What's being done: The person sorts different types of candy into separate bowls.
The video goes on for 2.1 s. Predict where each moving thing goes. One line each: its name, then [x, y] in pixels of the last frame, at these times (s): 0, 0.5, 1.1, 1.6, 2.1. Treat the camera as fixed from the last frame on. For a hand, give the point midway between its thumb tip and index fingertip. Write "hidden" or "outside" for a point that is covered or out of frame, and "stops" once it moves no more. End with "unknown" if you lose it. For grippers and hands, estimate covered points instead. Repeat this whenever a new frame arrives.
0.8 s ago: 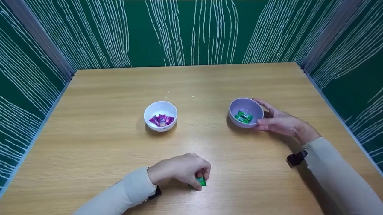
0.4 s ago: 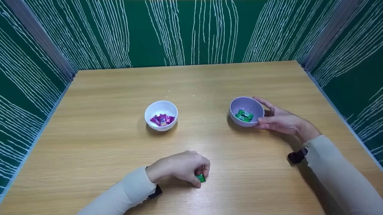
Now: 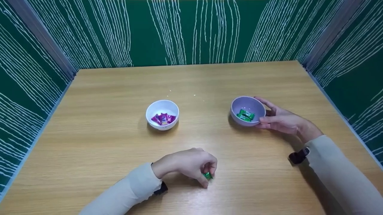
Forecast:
green wrapped candy: [207, 176] [212, 171] [223, 140] [237, 121] [244, 102]
left hand: [216, 179] [225, 171] [234, 139] [250, 117] [255, 98]

